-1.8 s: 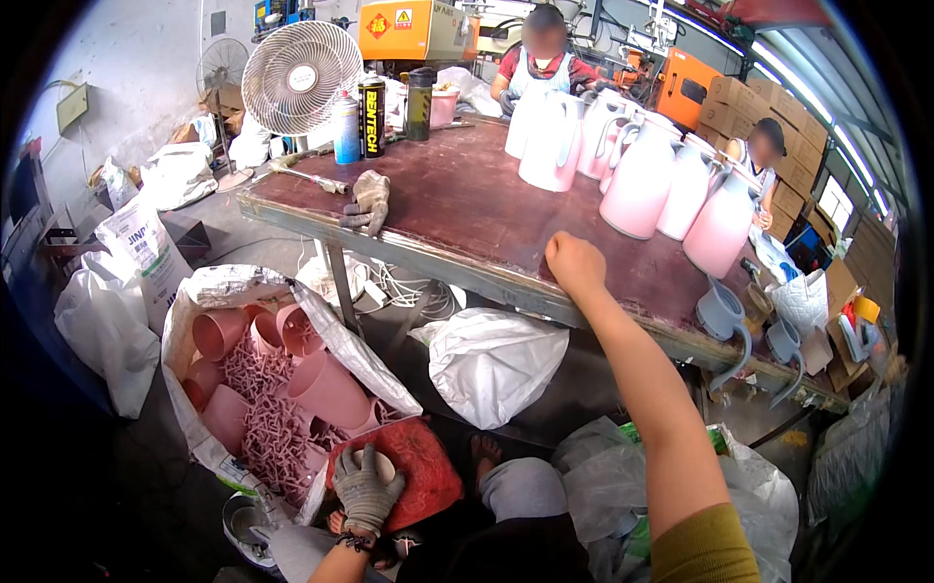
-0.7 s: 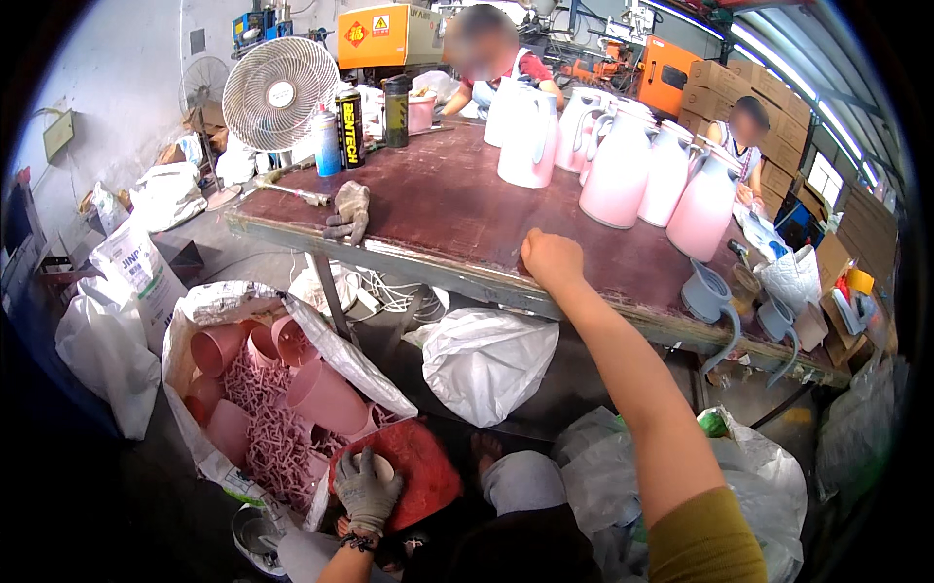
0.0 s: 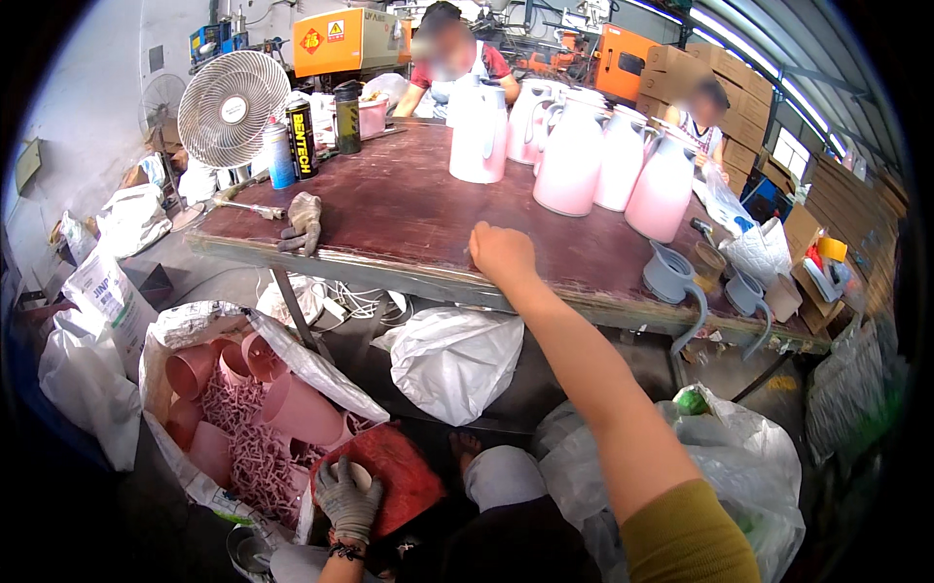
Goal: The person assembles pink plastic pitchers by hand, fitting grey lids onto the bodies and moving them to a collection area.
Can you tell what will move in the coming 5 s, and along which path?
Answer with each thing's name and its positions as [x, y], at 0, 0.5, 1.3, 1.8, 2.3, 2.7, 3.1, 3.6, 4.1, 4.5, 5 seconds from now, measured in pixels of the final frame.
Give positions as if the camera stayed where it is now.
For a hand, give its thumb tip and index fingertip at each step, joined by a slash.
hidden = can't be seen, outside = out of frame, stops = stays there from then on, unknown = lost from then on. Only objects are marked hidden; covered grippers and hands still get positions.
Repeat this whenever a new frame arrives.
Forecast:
pink plastic pitcher body: hidden hidden hidden outside outside [473, 560] [471, 566] outside outside outside outside
pink plastic sprue: hidden hidden hidden hidden hidden [441, 542] [457, 528] [408, 555] outside [505, 576] hidden
left hand: [377, 485]/[343, 460] [374, 484]/[343, 460] outside outside outside [391, 564]/[398, 556] outside/[431, 568] outside outside/[457, 582] outside outside
right hand: [475, 237]/[484, 243] [448, 471]/[450, 462] [448, 448]/[445, 442] [447, 447]/[444, 441] [343, 551]/[331, 532] [456, 537]/[430, 534] [454, 557]/[425, 538] [468, 547]/[452, 536] [503, 580]/[508, 570] [517, 576]/[519, 562] [400, 492]/[387, 469]

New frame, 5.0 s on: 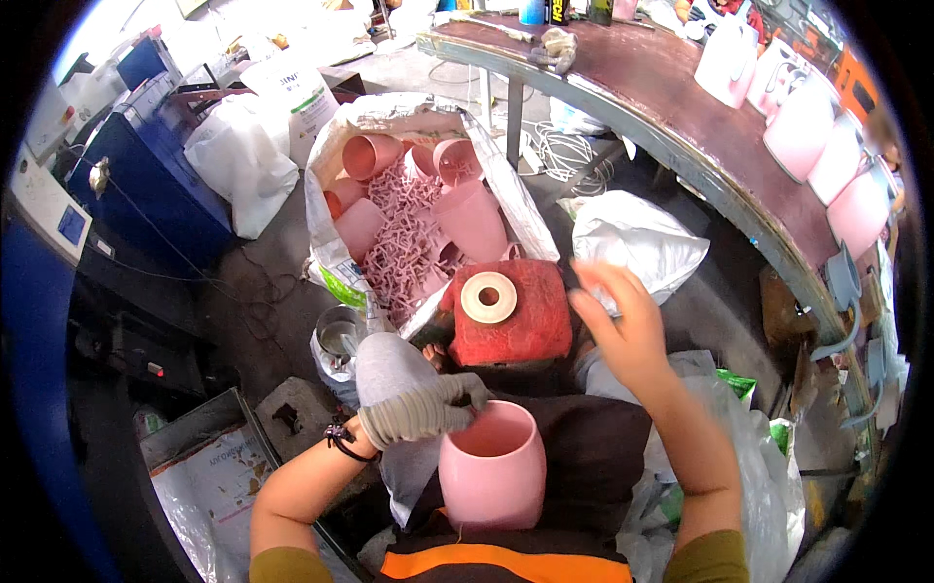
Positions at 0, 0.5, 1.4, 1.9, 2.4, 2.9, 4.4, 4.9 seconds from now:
pink plastic pitcher body: [493, 466] [556, 470] [567, 469] [538, 469] [526, 469] [530, 475] [545, 472] [524, 301]
grey pitcher lid with handle: hidden hidden [694, 480] [592, 385] [572, 382] [561, 395] [591, 399] [564, 257]
roll of tape: [489, 297] [489, 297] [489, 297] [489, 297] [489, 297] [489, 297] [506, 296] [413, 277]
left hand: [476, 425]/[482, 416] [563, 410]/[565, 400] [583, 404]/[585, 403] [572, 383]/[588, 372] [509, 348]/[564, 366] [524, 364]/[567, 374] [527, 319]/[512, 272] [418, 261]/[401, 250]
right hand: [587, 298]/[585, 272] [648, 563]/[655, 562] [714, 476]/[704, 471] [621, 409]/[633, 366] [637, 383]/[621, 378] [620, 396]/[612, 386] [620, 441]/[642, 420] [576, 300]/[605, 287]

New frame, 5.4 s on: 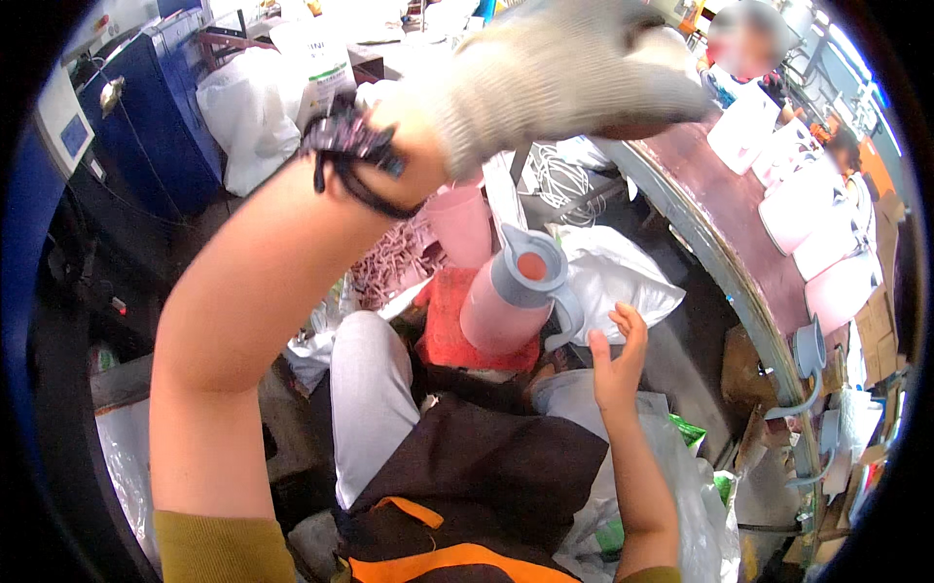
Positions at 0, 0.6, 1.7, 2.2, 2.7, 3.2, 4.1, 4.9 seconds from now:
pink plastic pitcher body: [499, 309] [513, 319] [717, 103] stops
pink plastic pitcher body: hidden hidden hidden hidden [118, 410] [175, 413] [156, 386] [492, 393]
grey pitcher lid with handle: [530, 268] [543, 274] [734, 65] stops
roll of tape: [654, 80] [544, 208] [477, 304] [476, 302] [465, 300] stops
left hand: [711, 137]/[651, 73] [571, 220]/[549, 194] [492, 326]/[482, 281] [490, 324]/[482, 282] [477, 299]/[483, 292] [195, 425]/[174, 419] [156, 397]/[145, 384] [439, 389]/[419, 368]
right hand: [590, 336]/[621, 308] [579, 334]/[589, 315] [764, 202]/[780, 193] [593, 355]/[600, 340] [605, 339]/[611, 327] [599, 331]/[602, 322] [553, 335]/[552, 327] [525, 404]/[523, 380]

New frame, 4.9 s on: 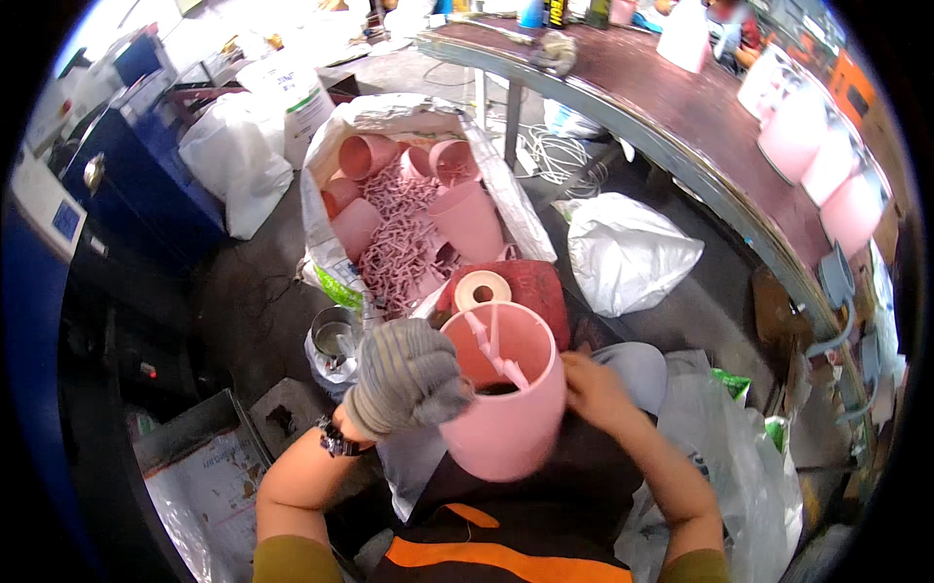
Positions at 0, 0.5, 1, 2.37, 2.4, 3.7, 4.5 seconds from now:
pink plastic pitcher body: [502, 394] [562, 409] [560, 349] [627, 450] [637, 446] [540, 452] [533, 467]
grey pitcher lid with handle: hidden hidden hidden [685, 445] [689, 429] [569, 382] [561, 398]
pink plastic sprue: [496, 354] [531, 408] hidden hidden hidden hidden hidden
left hand: [469, 390]/[446, 374] [488, 419]/[464, 409] [497, 395]/[478, 386] [549, 399]/[554, 396] [554, 407]/[561, 406] [536, 394]/[551, 386] [538, 400]/[558, 385]
right hand: [561, 386]/[554, 363] [569, 413]/[577, 404] [525, 340]/[525, 321] [706, 455]/[716, 437] [716, 440]/[725, 421] [627, 383]/[611, 382] [605, 400]/[600, 390]

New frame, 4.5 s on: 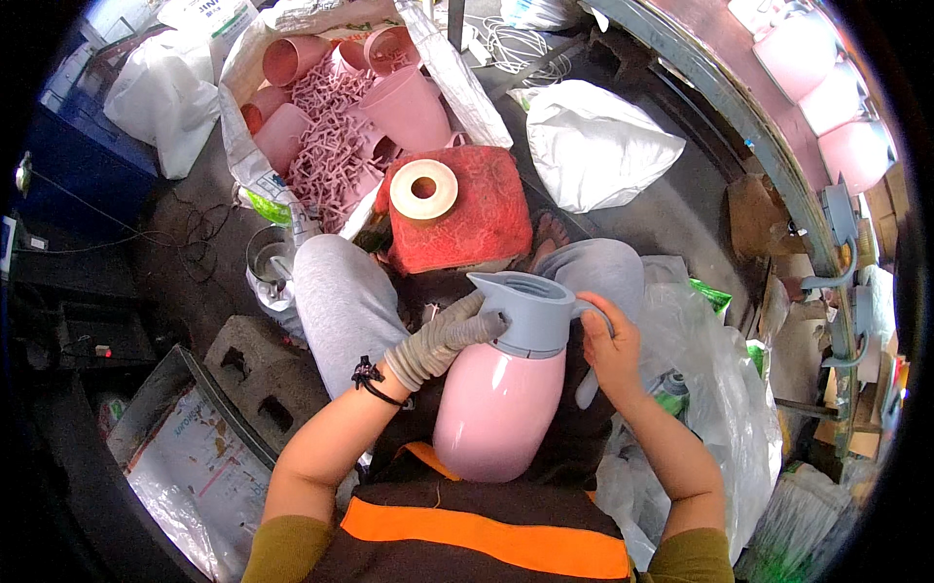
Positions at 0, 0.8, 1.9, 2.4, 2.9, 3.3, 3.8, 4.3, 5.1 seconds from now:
pink plastic pitcher body: [498, 411] [487, 420] [459, 171] [488, 181] [493, 183] [751, 22] [723, 3] outside outside
grey pitcher lid with handle: [528, 310] [523, 331] [470, 118] [533, 157] [549, 106] hidden outside outside outside
roll of tape: [423, 189] [423, 189] [307, 146] [542, 71] [399, 41] [444, 193] [445, 199] stops
amber ribbed glass mug: hidden hidden hidden hidden hidden [876, 238] [876, 238] [876, 238] [856, 244]
left hand: [500, 318]/[524, 295] [495, 308]/[518, 298] [322, 121]/[291, 98] [568, 59]/[540, 15] [427, 24]/[405, 5] [467, 209]/[450, 167] [469, 218]/[451, 173] [454, 215]/[437, 170] [452, 216]/[436, 172]
right hand: [583, 314]/[576, 301] [553, 390]/[553, 307] [486, 180]/[502, 107] [601, 238]/[622, 194] [589, 193]/[614, 141] unknown

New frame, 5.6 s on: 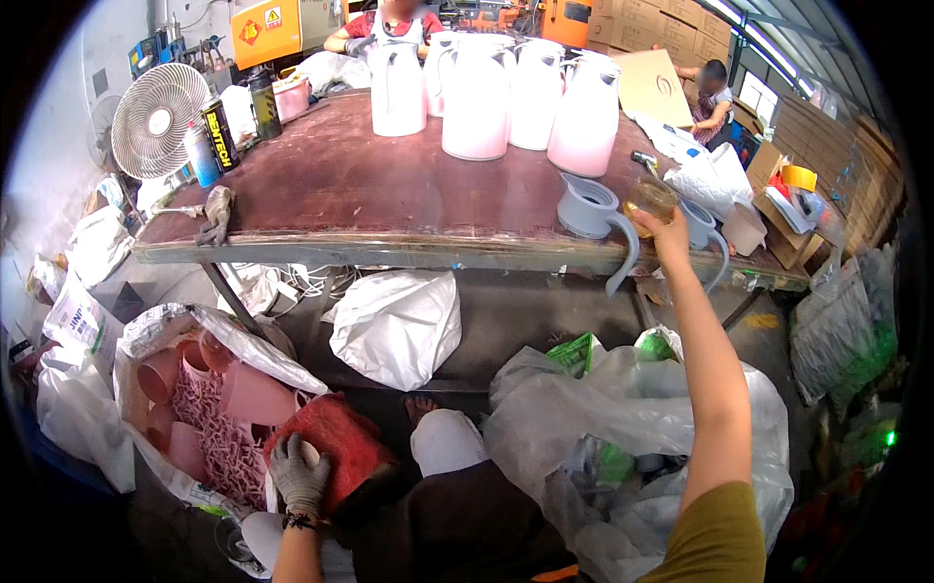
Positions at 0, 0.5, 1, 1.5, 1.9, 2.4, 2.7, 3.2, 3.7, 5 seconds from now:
amber ribbed glass mug: [651, 204] [615, 245] [383, 445] [314, 536] [278, 544] [362, 559] [343, 553] [325, 554] [329, 561] [354, 496]
left hand: [325, 460]/[294, 438] [325, 460]/[295, 438] [331, 460]/[300, 438] [333, 459]/[302, 436] [322, 467]/[285, 434] [345, 542]/[370, 519] [400, 564]/[384, 512] [375, 574]/[360, 524] [357, 559]/[370, 520] [374, 540]/[361, 437]
right hand: [636, 211]/[650, 199] [607, 280]/[623, 227] [438, 512]/[422, 379] [394, 567]/[356, 476] outside/[313, 511] [403, 574]/[352, 507] [383, 566]/[337, 514] [372, 575]/[336, 523] outside/[349, 528] [415, 528]/[330, 413]

